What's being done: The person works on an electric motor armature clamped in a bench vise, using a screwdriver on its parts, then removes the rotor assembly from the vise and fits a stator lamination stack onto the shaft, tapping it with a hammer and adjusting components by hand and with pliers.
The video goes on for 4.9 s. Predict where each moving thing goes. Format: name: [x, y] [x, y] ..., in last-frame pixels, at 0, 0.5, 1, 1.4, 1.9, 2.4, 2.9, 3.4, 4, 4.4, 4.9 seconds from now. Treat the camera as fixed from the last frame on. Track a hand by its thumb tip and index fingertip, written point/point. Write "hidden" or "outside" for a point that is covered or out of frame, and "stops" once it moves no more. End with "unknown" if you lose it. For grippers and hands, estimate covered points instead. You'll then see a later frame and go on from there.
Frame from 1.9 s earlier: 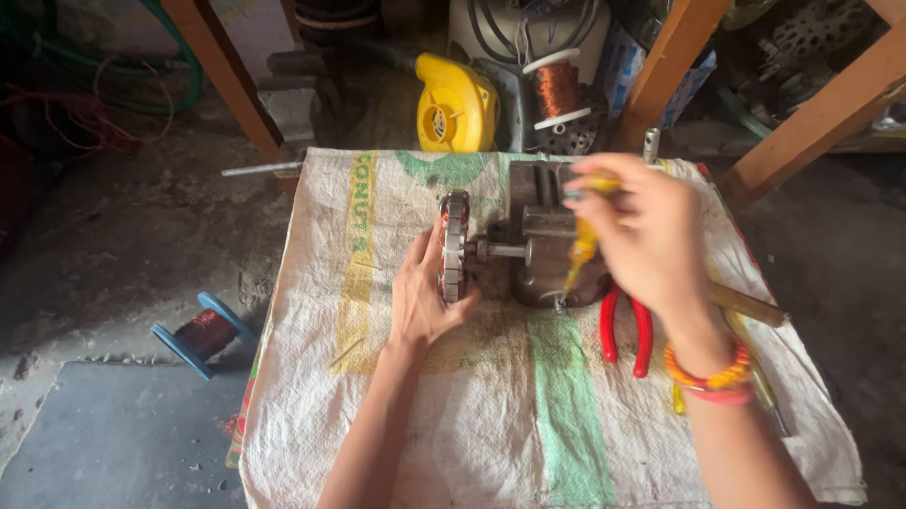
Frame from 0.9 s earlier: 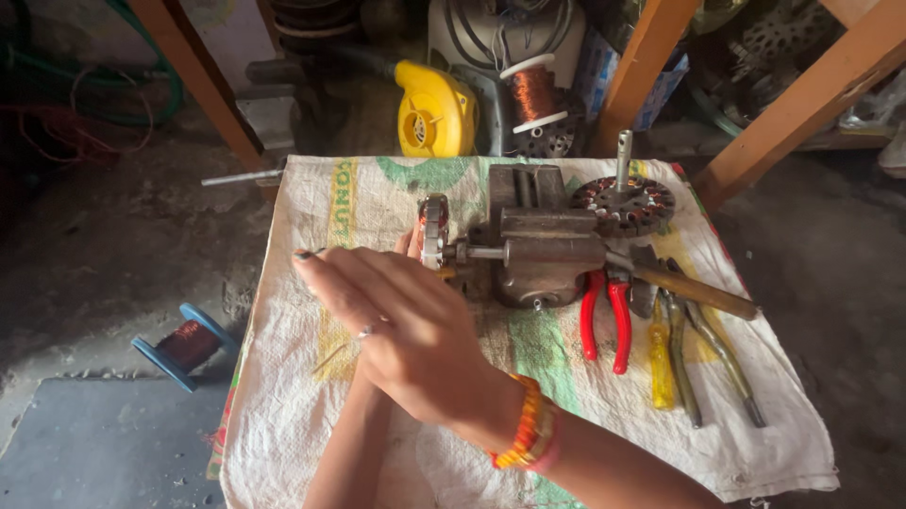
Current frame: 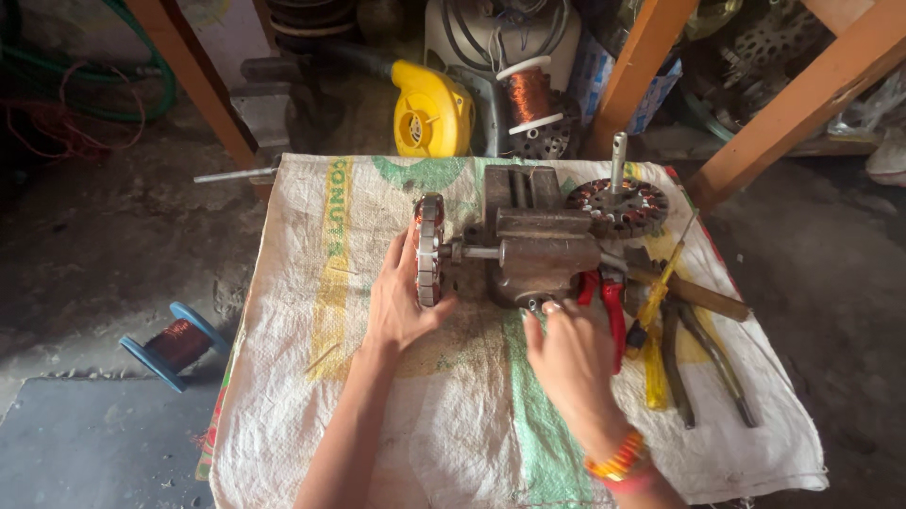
copper-wound stator with silver face: [429, 250] [431, 251] [431, 251] [432, 252] [433, 250] [434, 251] [438, 251] [440, 254] [380, 235] [396, 238] [413, 246]
left hand: [451, 300]/[410, 210] [451, 297]/[406, 218] [453, 293]/[410, 230] [451, 290]/[416, 235] [448, 289]/[418, 240] [453, 292]/[420, 245] [455, 291]/[422, 244] [460, 292]/[423, 255] [426, 250]/[368, 242] [426, 262]/[354, 223] [395, 217]/[392, 220]
right hand: [535, 315]/[549, 317] [535, 312]/[542, 321] [534, 309]/[539, 317] [543, 307]/[538, 320] [540, 310]/[535, 321] [541, 312]/[541, 331] [538, 311]/[533, 332] [539, 311]/[525, 322] [539, 310]/[541, 320] [535, 308]/[537, 321] [533, 311]/[534, 327]

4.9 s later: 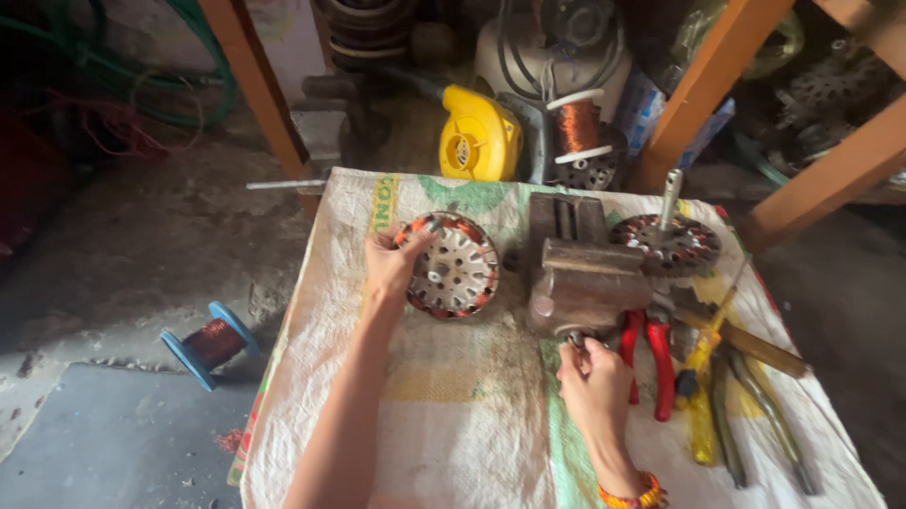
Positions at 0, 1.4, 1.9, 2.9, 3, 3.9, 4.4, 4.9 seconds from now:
copper-wound stator with silver face: [447, 266] [414, 228] [417, 226] [460, 191] stops
dark copper-wound stator with long shaft: [665, 243] [665, 243] [651, 244] [585, 219] [535, 233] [513, 267] [517, 270] [520, 273]
left hand: [431, 235]/[427, 237] [424, 234]/[365, 185] [426, 236]/[366, 190] [554, 336]/[490, 219] [552, 337]/[483, 218] [520, 331]/[493, 224] [515, 333]/[498, 229] [512, 338]/[505, 229]
right hand: [563, 342]/[563, 358] [559, 353]/[559, 358] [656, 213]/[671, 196] [673, 187]/[632, 197] [626, 191]/[601, 194] [640, 242]/[683, 203] [642, 315]/[659, 286] [566, 352]/[580, 349]

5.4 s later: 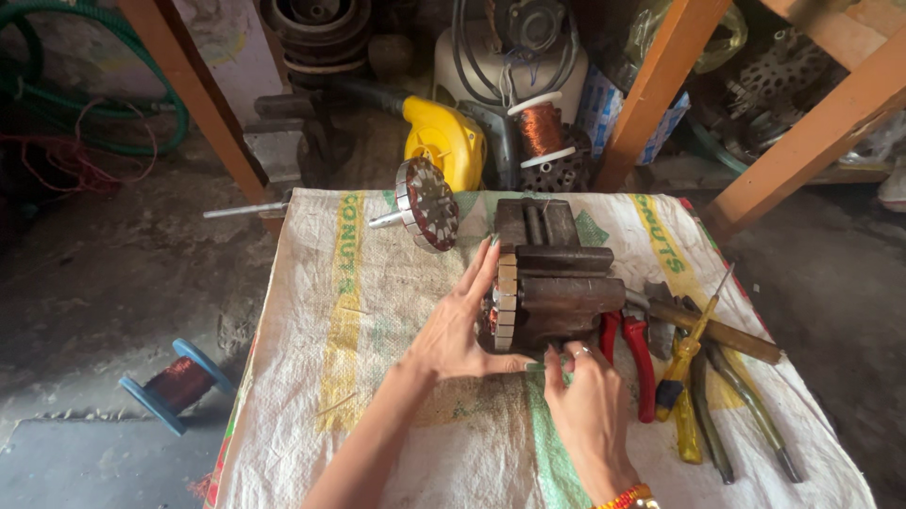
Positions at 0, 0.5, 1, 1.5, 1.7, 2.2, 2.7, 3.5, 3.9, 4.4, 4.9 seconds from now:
dark copper-wound stator with long shaft: [504, 294] [488, 289] [461, 299] [453, 323] [445, 322] [445, 322] [445, 322] [445, 322] [445, 322] [445, 322] [463, 318]
metal bench vise: [559, 276] [546, 275] [544, 274] [548, 273] [553, 274] [555, 267] [558, 267] [652, 208] [671, 216] [644, 216] [643, 221]
left hand: [528, 361]/[486, 239] [500, 321]/[485, 233] [458, 312]/[441, 254] [465, 372]/[423, 281] [523, 412]/[507, 343] [632, 312]/[495, 266] [611, 301]/[491, 263] [673, 234]/[616, 137] [646, 261]/[651, 222] [404, 212]/[385, 203] [404, 232]/[407, 227]
right hand: [554, 349]/[562, 348] [550, 265]/[566, 233] [544, 260]/[566, 242] [540, 322]/[553, 235] [551, 319]/[556, 224] [545, 323]/[559, 263] [552, 317]/[565, 264] [612, 186]/[661, 179] [584, 209]/[636, 195] [579, 202]/[620, 176] [474, 267]/[463, 273]

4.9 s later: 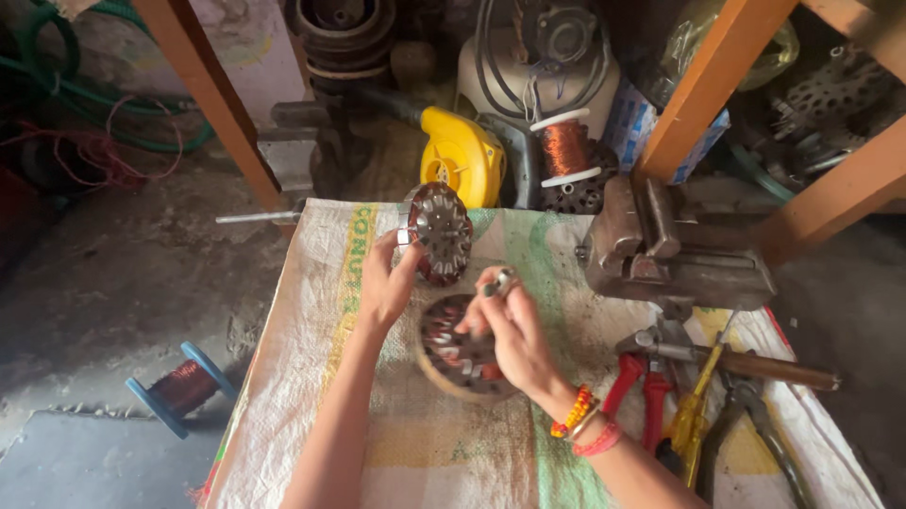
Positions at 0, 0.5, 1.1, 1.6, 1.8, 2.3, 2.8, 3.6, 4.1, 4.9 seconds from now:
copper-wound stator with silver face: [437, 235] [432, 244] [431, 280] [436, 321] [438, 317] [479, 320] [493, 321] [497, 318] [495, 318] [484, 319]
dark copper-wound stator with long shaft: [470, 346] [555, 288] [557, 289] [552, 296] stops
wooden-handled hammer: [731, 362] [731, 362] [731, 362] [731, 362] [719, 348] [733, 246] [528, 301] [528, 298] [550, 298] [533, 320]
left hand: [417, 244]/[421, 238] [422, 241]/[419, 234] [405, 255]/[395, 259] [422, 286]/[424, 269] [421, 284]/[421, 275] [466, 302]/[474, 284] [485, 302]/[494, 276] [489, 297]/[498, 277] [487, 288]/[491, 262] [466, 280]/[488, 250]
right hand: [487, 287]/[475, 292] [539, 250]/[530, 257] [576, 246]/[555, 280] [639, 289]/[634, 254] [687, 351]/[676, 310] [709, 241]/[728, 229] [533, 290]/[538, 273] [538, 289]/[539, 264] [554, 279]/[553, 282] [538, 311]/[544, 289]

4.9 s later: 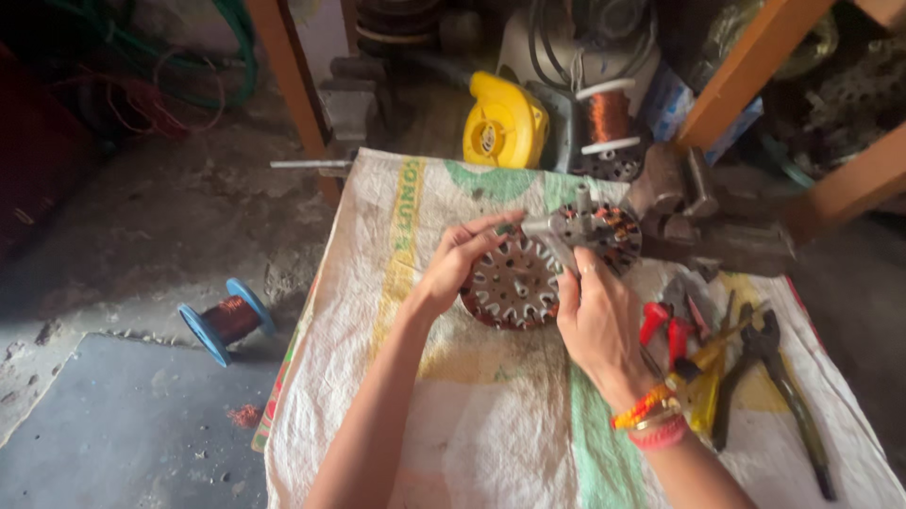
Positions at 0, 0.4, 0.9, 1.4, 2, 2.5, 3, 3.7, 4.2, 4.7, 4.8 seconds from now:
copper-wound stator with silver face: [512, 277] [516, 277] [514, 273] [490, 271] [488, 272] [490, 272] [488, 269] [487, 259] stops
wooden-handled hammer: [571, 266] [596, 269] [593, 265] [612, 293] [578, 270] [577, 270] [566, 278] [590, 262] [563, 267] [581, 265] [601, 281]
left hand: [498, 240]/[520, 215] [505, 250]/[497, 243] [500, 248]/[506, 248] [467, 239]/[490, 211] [481, 243]/[486, 237] [483, 241]/[489, 235] [479, 238]/[484, 236] [482, 222]/[472, 227] [480, 226]/[467, 230] [476, 226]/[463, 230] [471, 224]/[460, 230]
right hand: [566, 271]/[573, 250] [595, 269]/[597, 260] [596, 253]/[594, 246] [604, 287]/[589, 290] [571, 271]/[563, 271] [566, 273]/[578, 250] [556, 285]/[567, 258] [583, 261]/[581, 257] [564, 267]/[568, 247] [575, 260]/[571, 256] [593, 262]/[575, 264]

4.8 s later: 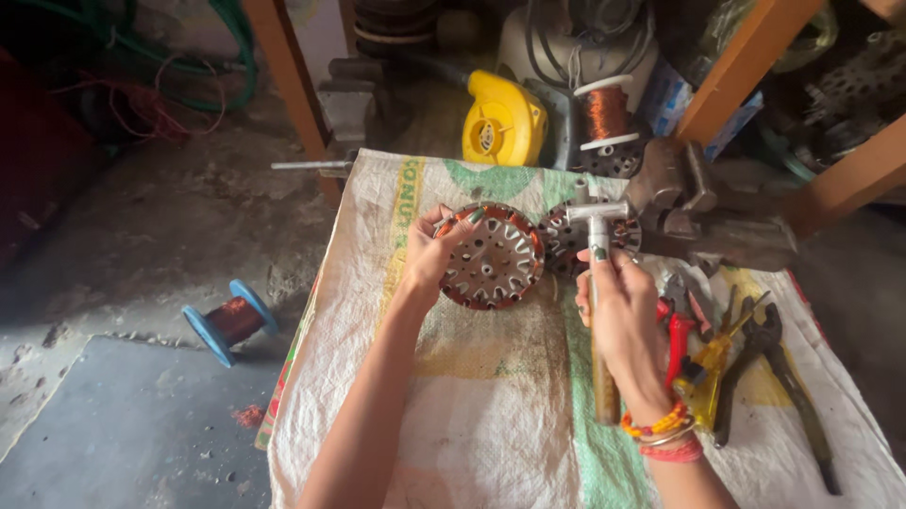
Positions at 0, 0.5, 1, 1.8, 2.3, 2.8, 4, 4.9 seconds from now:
wooden-handled hammer: [600, 276] [572, 262] [722, 290] [739, 291] stops
small piece of sandpaper: [699, 307] [699, 307] [703, 304] [708, 301] [520, 229] [534, 248] [527, 245] [524, 252]
left hand: [472, 222]/[460, 228] [467, 226]/[457, 231] [475, 225]/[475, 205] [467, 220]/[468, 242] [473, 228]/[473, 239] [475, 237]/[472, 243] [466, 231]/[482, 242] [466, 229]/[476, 258]
right hand: [593, 259]/[576, 261] [563, 262]/[568, 256] [702, 269]/[703, 251] [728, 332]/[715, 310] [522, 261]/[519, 237] [535, 270]/[541, 232] [539, 269]/[508, 246] [543, 267]/[519, 242]

